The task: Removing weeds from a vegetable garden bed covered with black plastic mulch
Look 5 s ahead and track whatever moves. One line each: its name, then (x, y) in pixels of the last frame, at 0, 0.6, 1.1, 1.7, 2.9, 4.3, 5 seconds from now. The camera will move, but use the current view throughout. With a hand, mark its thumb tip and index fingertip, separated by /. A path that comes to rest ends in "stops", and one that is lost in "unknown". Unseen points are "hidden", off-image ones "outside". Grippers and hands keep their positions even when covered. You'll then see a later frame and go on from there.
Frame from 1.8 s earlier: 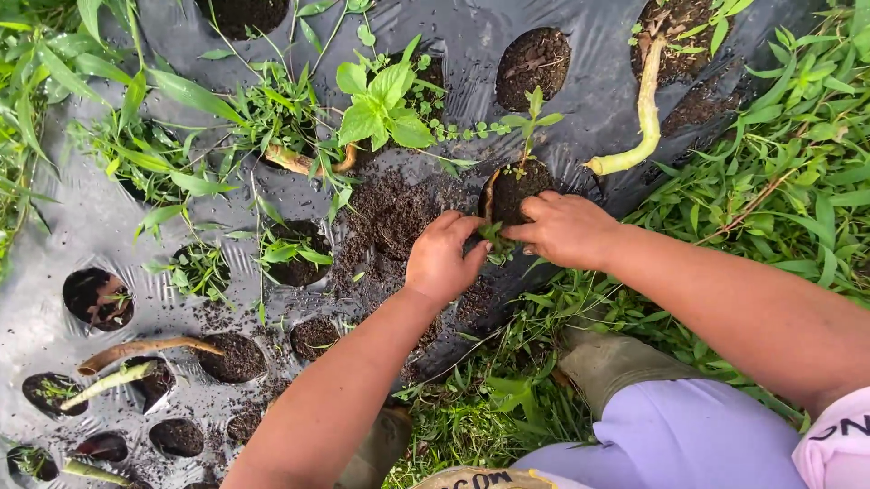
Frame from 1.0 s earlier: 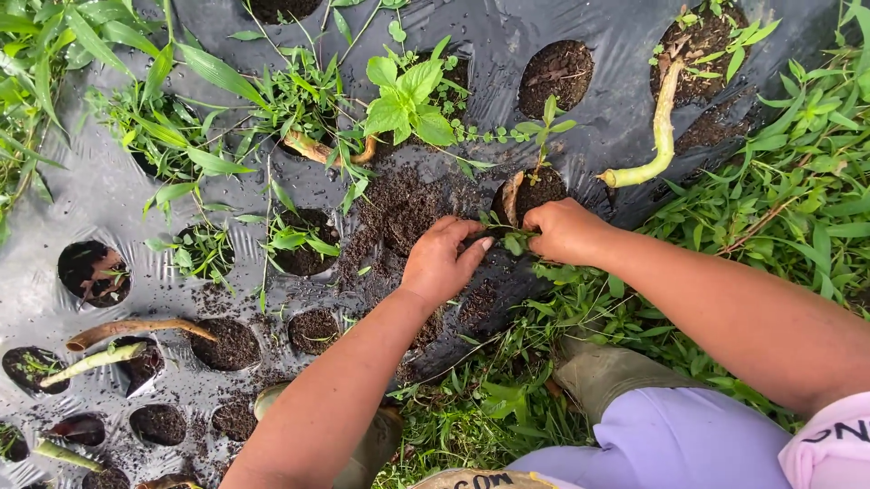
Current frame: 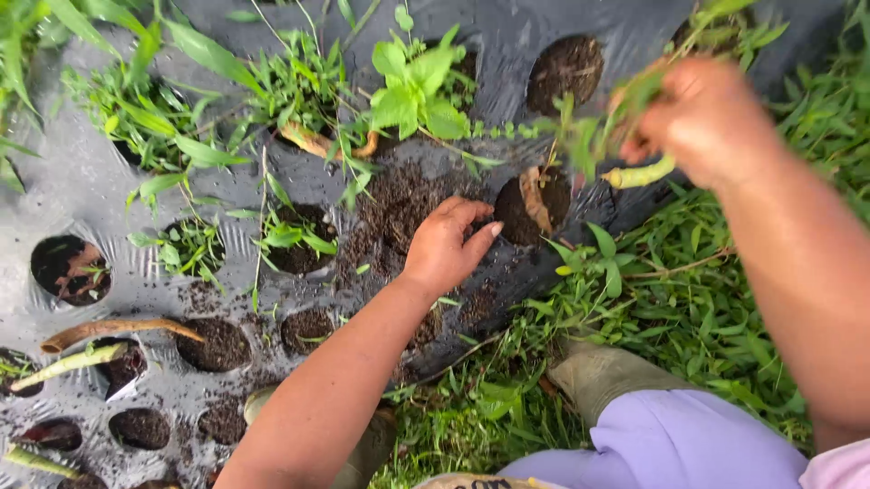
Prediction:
slender weed with a dry brown leaf: (560, 136) (506, 173) (544, 167) (524, 177) (473, 77) hidden hidden
bunch of broad-leaved green weeds: (415, 90) (415, 90) (415, 90) (421, 92) (402, 105) (488, 36) (420, 65)
left hand: (496, 228)/(488, 208) (468, 215)/(462, 200) (419, 149)/(402, 131) (421, 134)/(387, 103) (396, 127)/(394, 140) (380, 128)/(366, 116) (386, 138)/(372, 126)
right hand: (633, 121)/(619, 111) (521, 201)/(539, 171) (554, 190)/(559, 175) (554, 183)/(543, 172) (474, 97)/(460, 85) (494, 79)/(486, 66) (449, 100)/(456, 102)

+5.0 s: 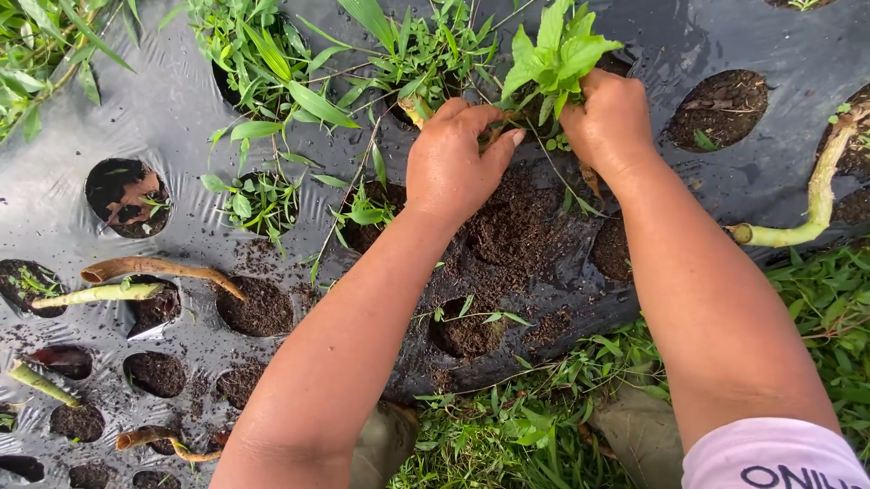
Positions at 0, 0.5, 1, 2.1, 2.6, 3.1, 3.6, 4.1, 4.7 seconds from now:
bunch of broad-leaved green weeds: (557, 61) (671, 18) (540, 100) (554, 72) (679, 45) (536, 96) (420, 70) (416, 79) (425, 87)
left hand: (520, 136)/(501, 118) (521, 150)/(506, 120) (517, 160)/(499, 134) (513, 147)/(487, 131) (524, 172)/(497, 155) (480, 158)/(450, 148) (421, 133)/(388, 130) (420, 145)/(386, 142) (420, 150)/(389, 147)
right hand: (574, 107)/(580, 110) (623, 66)/(653, 105) (583, 132)/(570, 102) (573, 115)/(572, 118) (661, 76)/(662, 91) (602, 122)/(573, 102) (457, 78)/(448, 10) (479, 60)/(462, 37) (485, 94)/(451, 52)

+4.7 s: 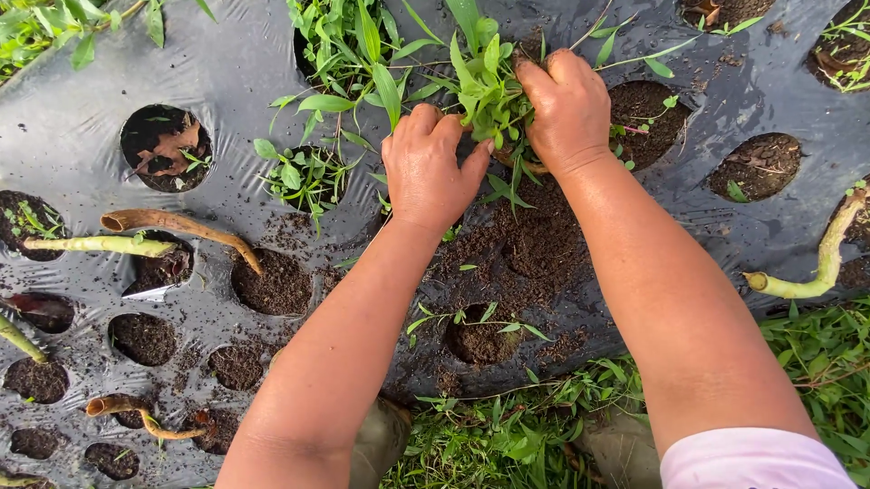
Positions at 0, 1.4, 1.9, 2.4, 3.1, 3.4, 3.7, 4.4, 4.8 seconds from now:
bunch of broad-leaved green weeds: (489, 90) (484, 94) (587, 100) (542, 116) (479, 134) (517, 91) (568, 81) (619, 63) (476, 112)
left hand: (487, 147)/(458, 139) (462, 151)/(441, 138) (439, 143)/(433, 118) (476, 129)/(466, 93) (442, 137)/(435, 115) (438, 133)/(427, 120) (429, 131)/(433, 105) (451, 91)/(458, 87) (411, 95)/(416, 69)
right hand: (544, 107)/(525, 61) (527, 115)/(529, 83) (557, 134)/(562, 121) (582, 99)/(532, 61) (514, 111)/(502, 108) (521, 100)/(522, 78) (526, 108)/(525, 82) (606, 113)/(601, 78) (480, 74)/(496, 68)

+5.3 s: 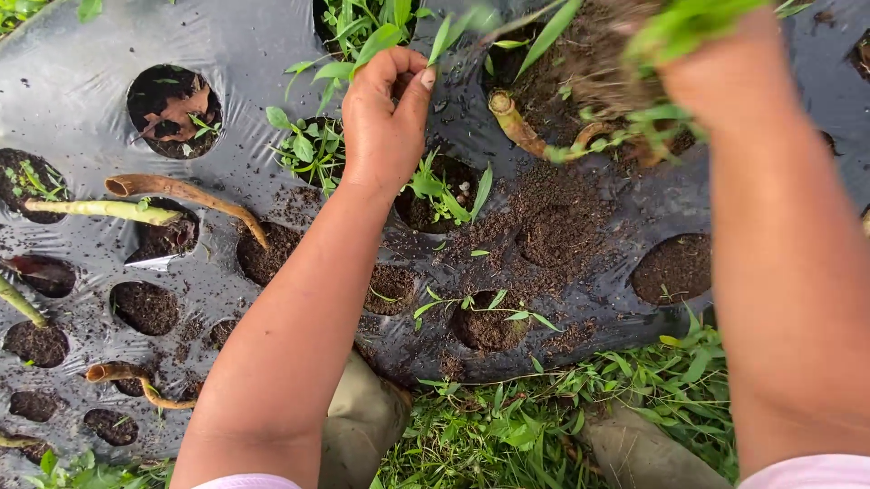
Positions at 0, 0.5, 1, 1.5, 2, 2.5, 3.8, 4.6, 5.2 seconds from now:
bunch of broad-leaved green weeds: (666, 41) (532, 69) (506, 72) (582, 91) (388, 146) (543, 191) (442, 173) (427, 196) (414, 200)
left hand: (428, 76)/(428, 76) (480, 68)/(484, 53) (478, 76)/(476, 73) (418, 147)/(425, 136) (280, 215)/(289, 205) (395, 185)/(401, 172) (351, 184)/(347, 187) (358, 199)/(359, 196) (358, 209)/(361, 205)
right hand: (647, 37)/(638, 15) (582, 90)/(590, 24) (571, 76)/(562, 61) (555, 118)/(555, 94) (427, 197)/(438, 160) (491, 237)/(502, 225) (450, 210)/(461, 194) (469, 234)/(469, 216) (455, 229)/(446, 211)

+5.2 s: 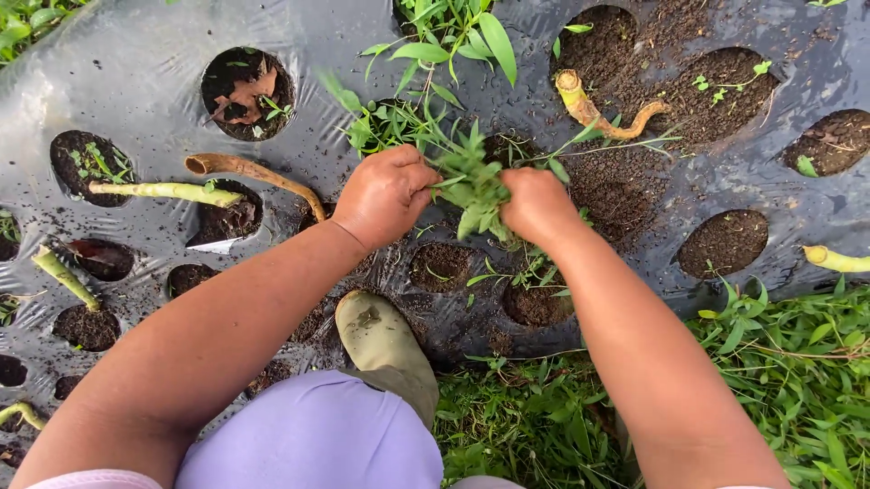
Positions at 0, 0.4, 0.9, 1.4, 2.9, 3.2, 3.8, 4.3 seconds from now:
bunch of broad-leaved green weeds: (473, 179) (812, 229) outside hidden hidden hidden hidden hidden
handful of small green weeds: hidden hidden hidden hidden (481, 177) (499, 154) (499, 170) (501, 174)
left hand: (429, 186)/(433, 183) (463, 184)/(460, 179) outside (691, 197)/(707, 142) (434, 218)/(436, 189) (434, 221)/(437, 192) (433, 224)/(437, 197) (431, 231)/(435, 203)
right hand: (514, 206)/(503, 190) (758, 273)/(748, 247) outside (780, 315)/(800, 290) (502, 187)/(501, 191) (504, 193)/(515, 171) (523, 199)/(526, 184) (522, 196)/(510, 174)

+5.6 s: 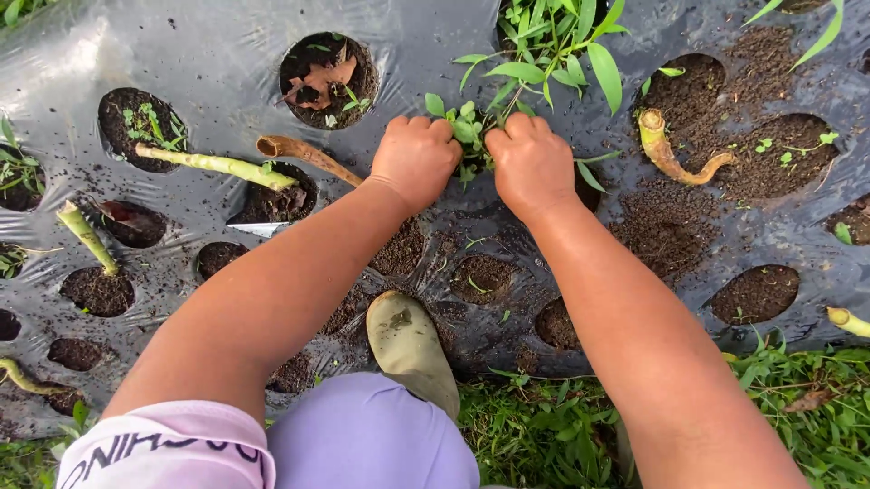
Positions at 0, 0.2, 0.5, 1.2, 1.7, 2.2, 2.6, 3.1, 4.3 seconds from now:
handful of small green weeds: (487, 133) (503, 140) (494, 131) (460, 141) (497, 152) (432, 140) (495, 93) (440, 146) (529, 214)
small tuft of leafy weeds: (461, 133) (462, 133) (453, 132) (441, 123) (461, 133) (397, 117) (405, 125) (408, 139) (423, 142)
left hand: (445, 153)/(444, 154) (448, 153)/(441, 159) (431, 147)/(427, 151) (422, 137)/(423, 123) (427, 135)/(441, 128) (405, 120)/(408, 114) (416, 128)/(413, 125) (418, 140)/(418, 133) (428, 147)/(429, 141)
right hand: (505, 148)/(497, 139) (513, 142)/(506, 140) (500, 150)/(495, 141) (470, 156)/(471, 150) (494, 166)/(507, 155) (435, 163)/(432, 134) (495, 127)/(487, 116) (452, 156)/(456, 161) (531, 230)/(527, 225)

